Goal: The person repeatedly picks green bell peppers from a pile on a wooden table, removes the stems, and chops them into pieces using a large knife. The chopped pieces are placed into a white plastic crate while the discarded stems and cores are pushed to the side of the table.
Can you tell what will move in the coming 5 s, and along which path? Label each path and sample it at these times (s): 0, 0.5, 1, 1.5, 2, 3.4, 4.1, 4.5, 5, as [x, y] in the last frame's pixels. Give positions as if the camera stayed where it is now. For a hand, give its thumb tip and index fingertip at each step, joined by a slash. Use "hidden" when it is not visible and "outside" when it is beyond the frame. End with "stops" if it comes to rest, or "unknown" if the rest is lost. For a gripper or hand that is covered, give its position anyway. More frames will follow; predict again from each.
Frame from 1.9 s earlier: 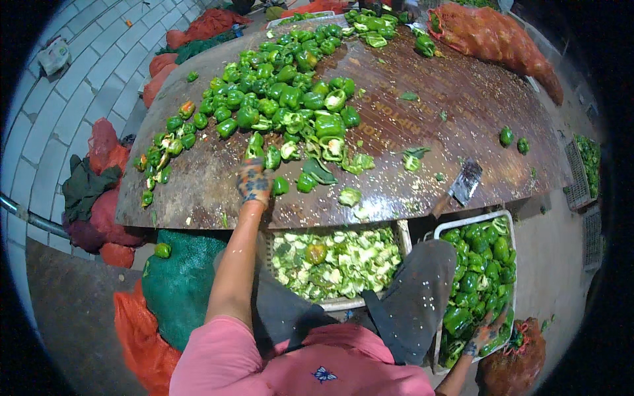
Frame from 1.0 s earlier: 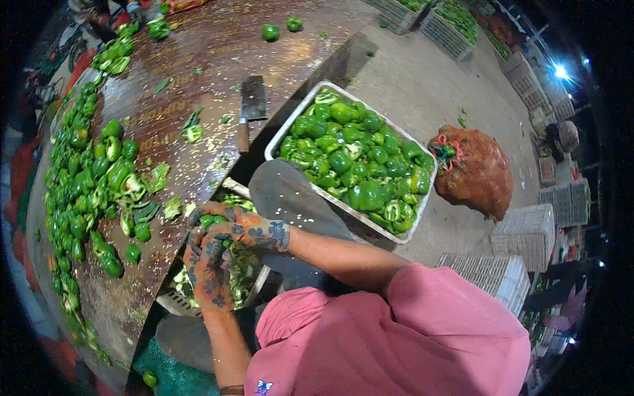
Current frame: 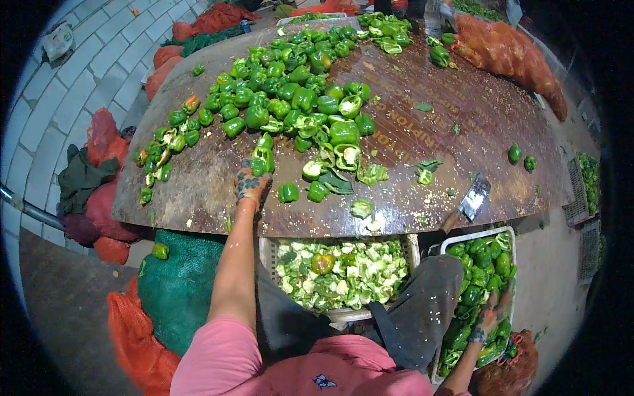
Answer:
glossy green bell pepper: [259, 166] [400, 265] [437, 303] hidden hidden hidden hidden hidden hidden
green bell pepper piece: [265, 154] [265, 154] [265, 154] [265, 154] [315, 165] [499, 267] hidden hidden hidden
large green bell pepper half: [344, 133] [344, 133] [344, 133] [344, 133] [344, 133] [344, 133] [368, 136] [417, 148] [417, 148]
green pepper half with white core: [347, 156] [347, 156] [347, 156] [347, 156] [347, 156] [347, 156] [354, 143] [422, 210] [441, 268]
left hand: [266, 177]/[257, 166] [374, 251]/[378, 235] [410, 302]/[424, 288] [328, 214]/[317, 205] [319, 185]/[315, 171] [437, 269]/[426, 253] [366, 141]/[357, 118] [415, 235]/[424, 207] [428, 292]/[445, 270]
right hand: [495, 297]/[508, 287] [414, 243]/[390, 230] [419, 287]/[417, 264] [487, 300]/[501, 296] [413, 246]/[414, 226] [490, 265]/[500, 260] [463, 227]/[469, 213] [429, 218]/[421, 203] [441, 286]/[441, 266]

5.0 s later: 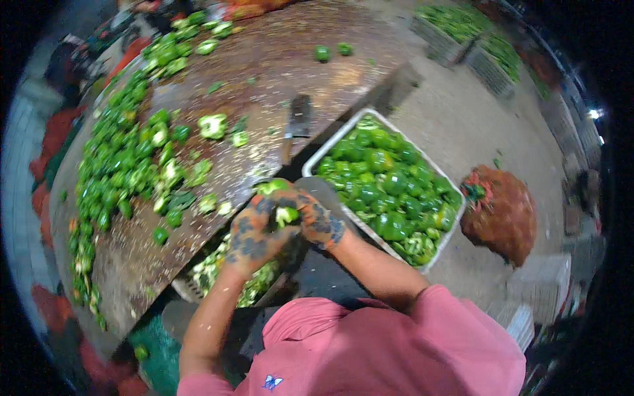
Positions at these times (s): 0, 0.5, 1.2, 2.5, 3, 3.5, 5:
large green bell pepper half: [212, 126] [212, 126] [242, 123] hidden hidden hidden hidden
green pepper half with white core: [279, 201] [329, 149] hidden hidden hidden hidden hidden
cut green bell pepper: [171, 172] [171, 172] [171, 172] [164, 178] [273, 231] [328, 157] hidden
left hand: [288, 227]/[283, 200] [275, 200]/[257, 196] [248, 134]/[242, 122] [184, 173]/[171, 176] [268, 237]/[268, 214] [269, 219]/[253, 219] [243, 234]/[231, 224]
right hand: [285, 215]/[268, 201] [316, 156]/[323, 142] [297, 148]/[298, 134] [305, 136]/[306, 123] [258, 229]/[245, 217] [319, 162]/[323, 141] [241, 219]/[241, 196]

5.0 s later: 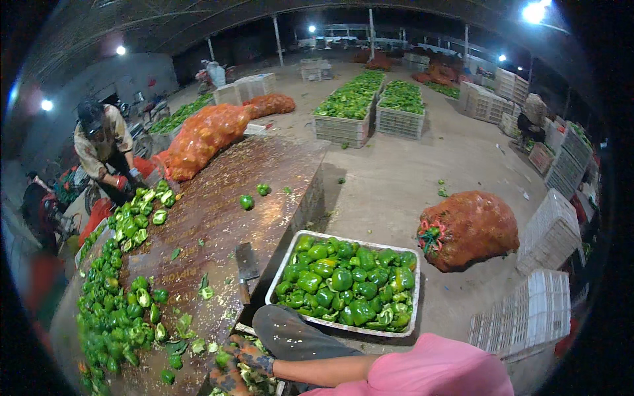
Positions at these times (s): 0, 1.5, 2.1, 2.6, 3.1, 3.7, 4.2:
small round green pepper: [175, 361] [175, 361] [175, 361] [238, 359] [244, 369] [299, 329] hidden
left hand: [232, 363]/[220, 358] [276, 332]/[275, 326] [181, 369]/[171, 368] [218, 356]/[215, 351] [247, 371]/[233, 360] [290, 342]/[280, 330] [175, 381]/[163, 375]
right hand: [227, 353]/[220, 336] [271, 332]/[261, 317] [372, 252]/[371, 243] [221, 356]/[211, 349] [242, 364]/[228, 357] [291, 311]/[283, 313] [355, 277]/[352, 269]

